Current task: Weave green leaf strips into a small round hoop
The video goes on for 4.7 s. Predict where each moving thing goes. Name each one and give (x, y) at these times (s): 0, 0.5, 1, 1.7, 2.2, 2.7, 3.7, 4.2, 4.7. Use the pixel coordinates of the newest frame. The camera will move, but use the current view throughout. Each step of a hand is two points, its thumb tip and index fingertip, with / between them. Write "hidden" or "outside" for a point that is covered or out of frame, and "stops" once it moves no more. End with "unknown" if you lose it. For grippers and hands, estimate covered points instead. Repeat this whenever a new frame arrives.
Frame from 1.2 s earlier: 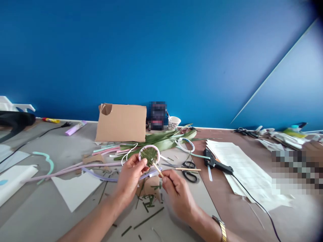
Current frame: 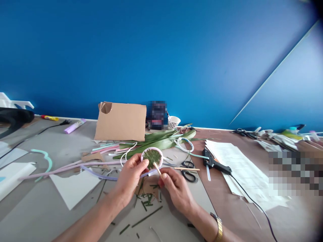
small pink hoop woven with green leaf strips: (152, 159) (160, 164) (160, 165) (162, 164) (161, 164) (160, 163) (160, 164) (153, 158) (157, 157)
wooden stick: (160, 174) (170, 189) (171, 190) (171, 189) (170, 190) (169, 190) (167, 200) (159, 188) (160, 186)
left hand: (151, 160)/(149, 160) (157, 166)/(156, 164) (159, 167)/(158, 166) (159, 165)/(158, 166) (163, 170)/(160, 171) (161, 169)/(158, 173) (162, 170)/(159, 171) (155, 163)/(153, 167) (155, 161)/(151, 168)
right hand: (163, 173)/(159, 179) (161, 170)/(158, 172) (161, 171)/(161, 176) (164, 169)/(163, 172) (163, 170)/(164, 175) (162, 169)/(162, 170) (165, 175)/(161, 160) (158, 185)/(157, 189) (155, 185)/(159, 188)

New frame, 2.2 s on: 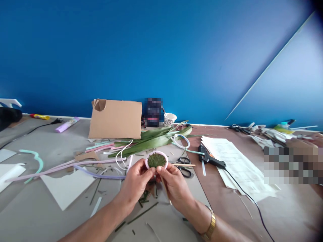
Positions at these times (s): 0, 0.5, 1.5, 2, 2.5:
small pink hoop woven with green leaf strips: (156, 161) (155, 160) (155, 162) (148, 155) (152, 155)
wooden stick: (165, 186) (164, 187) (162, 196) (154, 185) (155, 183)
left hand: (158, 167)/(155, 168) (156, 166)/(153, 170) (157, 168)/(154, 168) (150, 161)/(147, 165) (149, 158)/(145, 165)
right hand: (158, 167)/(159, 172) (156, 166)/(157, 167) (159, 172)/(156, 158) (153, 182)/(152, 186) (150, 182)/(154, 185)

